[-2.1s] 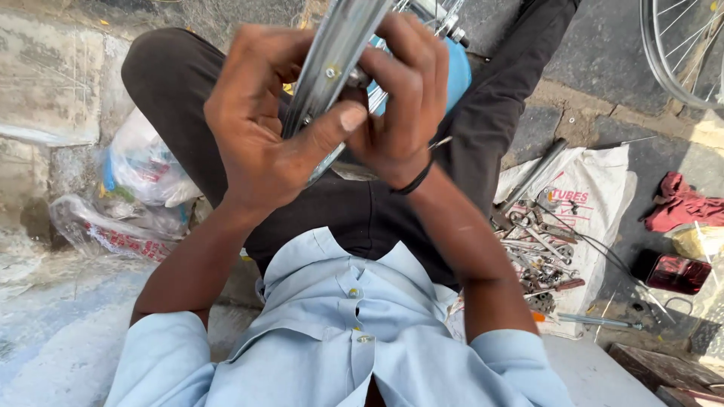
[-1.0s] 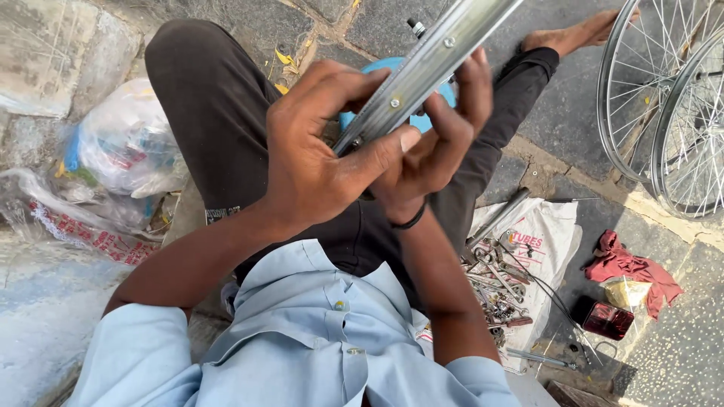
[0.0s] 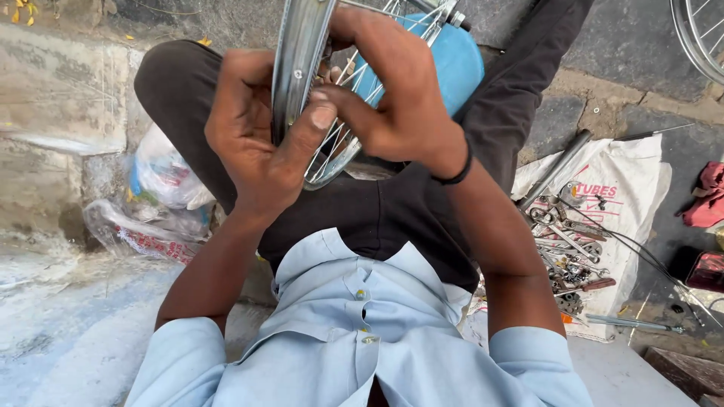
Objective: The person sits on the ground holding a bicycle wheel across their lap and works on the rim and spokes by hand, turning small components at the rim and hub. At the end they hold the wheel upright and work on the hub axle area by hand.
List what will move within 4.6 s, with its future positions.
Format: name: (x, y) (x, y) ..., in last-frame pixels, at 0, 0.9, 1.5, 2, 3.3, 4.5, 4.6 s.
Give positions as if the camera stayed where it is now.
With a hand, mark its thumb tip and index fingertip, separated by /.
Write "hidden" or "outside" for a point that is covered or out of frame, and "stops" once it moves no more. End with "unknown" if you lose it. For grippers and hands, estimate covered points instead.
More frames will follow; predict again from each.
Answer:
silver spoked bicycle wheel: (334, 62) (321, 40) (358, 56) (342, 49) (331, 80) (314, 67) (329, 67)
small metal spoke wrench: (325, 68) hidden hidden hidden (345, 74) (325, 84) hidden
left hand: (324, 114)/(292, 73) (324, 115)/(281, 63) (339, 126)/(300, 85) (337, 130)/(293, 56) (322, 121)/(303, 82) (314, 117)/(302, 73) (320, 126)/(310, 78)
right hand: (318, 106)/(318, 56) (293, 88)/(319, 50) (331, 100)/(335, 62) (349, 112)/(360, 70) (349, 82)/(350, 50) (319, 122)/(331, 96) (332, 112)/(346, 68)

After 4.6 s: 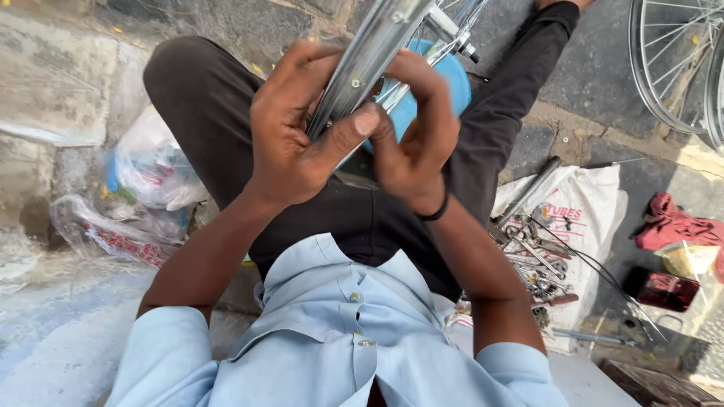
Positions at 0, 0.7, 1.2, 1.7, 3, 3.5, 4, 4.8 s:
silver spoked bicycle wheel: (379, 54) (408, 37) (405, 38) (376, 63) (375, 51) (372, 39) (393, 27) (412, 33)
left hand: (369, 112)/(360, 63) (386, 127)/(375, 59) (409, 50)/(389, 12) (361, 96)/(332, 34) (368, 108)/(356, 54) (366, 97)/(356, 33) (371, 100)/(351, 37) (384, 113)/(365, 44)
right hand: (369, 101)/(392, 58) (393, 111)/(432, 56) (363, 98)/(395, 62) (364, 76)/(391, 25) (369, 75)/(384, 27) (375, 77)/(394, 44) (345, 109)/(382, 87) (376, 71)/(390, 44)

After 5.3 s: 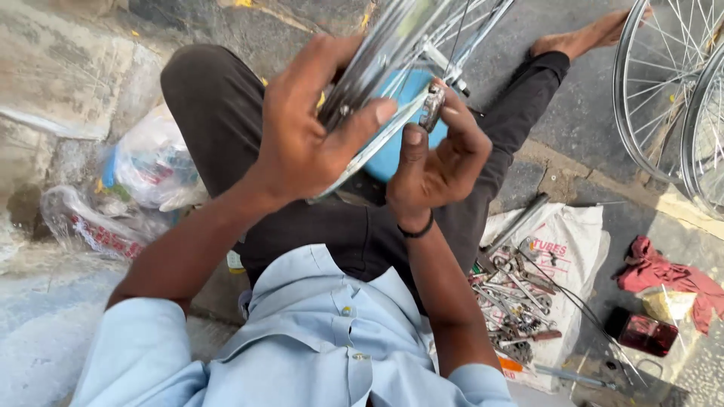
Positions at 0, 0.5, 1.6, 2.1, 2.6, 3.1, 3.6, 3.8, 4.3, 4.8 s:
silver spoked bicycle wheel: (405, 59) (401, 67) (423, 72) (390, 49) (380, 88) (414, 72) (408, 75) (417, 77) (416, 79) (407, 78)
small metal spoke wrench: (432, 106) (396, 108) hidden (420, 74) hidden hidden hidden hidden hidden hidden
left hand: (389, 105)/(371, 59) (384, 127)/(367, 74) (407, 138)/(384, 95) (401, 82)/(372, 28) (368, 127)/(340, 90) (407, 126)/(384, 56) (399, 127)/(380, 76) (397, 130)/(394, 82) (399, 130)/(382, 71) (386, 133)/(356, 84)
right hand: (417, 120)/(442, 102) (374, 99)/(393, 66) (397, 108)/(408, 66) (402, 101)/(435, 73) (357, 137)/(356, 73) (357, 110)/(397, 108) (363, 113)/(397, 92) (392, 127)/(416, 106) (385, 139)/(415, 113) (354, 120)/(397, 108)

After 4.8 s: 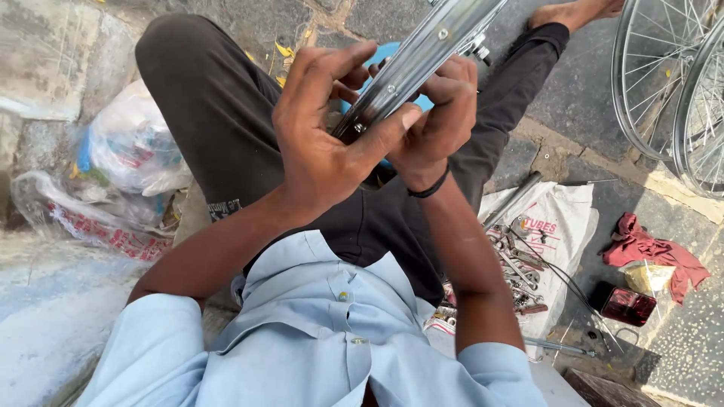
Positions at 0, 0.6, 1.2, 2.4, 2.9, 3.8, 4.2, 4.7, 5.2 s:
silver spoked bicycle wheel: (424, 57) (449, 37) (447, 43) (408, 61) (430, 69) (442, 55) (430, 53) (428, 50) (435, 59)
left hand: (403, 117)/(373, 62) (427, 94)/(421, 29) (404, 132)/(418, 45) (393, 121)/(372, 83) (408, 122)/(407, 54) (399, 116)/(380, 64) (400, 119)/(398, 35) (392, 124)/(387, 45) (392, 135)/(396, 49)
right hand: (361, 100)/(408, 89) (398, 110)/(415, 92) (366, 113)/(389, 93) (390, 125)/(373, 76) (404, 107)/(403, 36) (402, 88)/(426, 79) (420, 93)/(453, 39) (403, 112)/(397, 69) (418, 99)/(447, 74)

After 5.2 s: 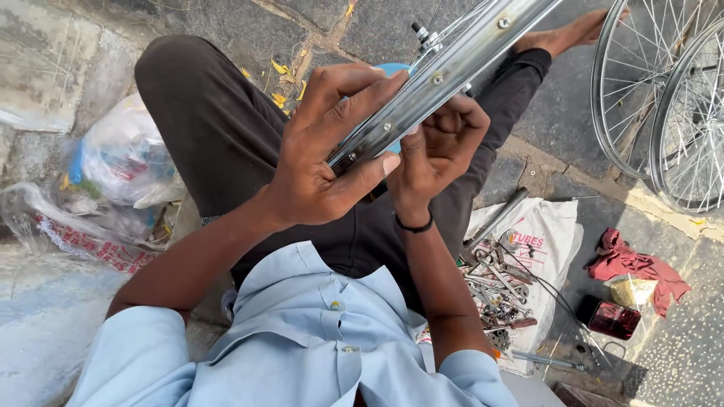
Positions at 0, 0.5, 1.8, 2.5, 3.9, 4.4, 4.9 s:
silver spoked bicycle wheel: (432, 85) (407, 72) (417, 79) (433, 62) (420, 66) (421, 90) (423, 84)
small metal spoke wrench: hidden (394, 108) hidden hidden (436, 103) hidden hidden
left hand: (389, 158)/(395, 78) (394, 130)/(374, 96) (397, 123)/(395, 67) (409, 128)/(400, 72) (407, 121)/(395, 73) (398, 138)/(375, 95) (401, 146)/(401, 94)
right hand: (414, 120)/(442, 97) (377, 108)/(394, 87) (370, 116)/(402, 103) (407, 105)/(431, 77) (440, 106)/(457, 83) (424, 128)/(420, 64) (408, 122)/(441, 98)

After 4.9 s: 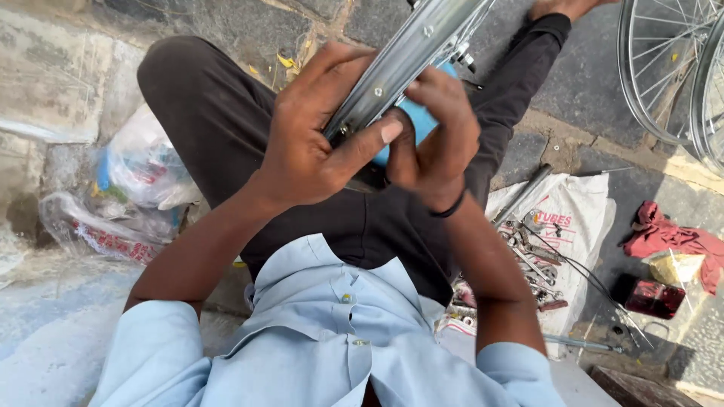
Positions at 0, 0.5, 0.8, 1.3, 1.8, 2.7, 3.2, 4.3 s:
silver spoked bicycle wheel: (405, 59) (418, 51) (405, 43) (398, 28) (391, 67) (390, 45) (416, 46) (406, 31)
small metal spoke wrench: hidden hidden hidden hidden (366, 81) hidden hidden (426, 103)
left hand: (386, 126)/(381, 72) (394, 129)/(381, 59) (390, 125)/(370, 87) (391, 81)/(376, 20) (357, 116)/(329, 75) (367, 121)/(342, 62) (385, 125)/(371, 54) (378, 119)/(359, 74)
right hand: (396, 103)/(425, 73) (374, 125)/(397, 100) (382, 99)/(385, 37) (384, 97)/(394, 70) (365, 114)/(374, 36) (361, 129)/(386, 106) (382, 112)/(393, 87) (414, 110)/(441, 85)

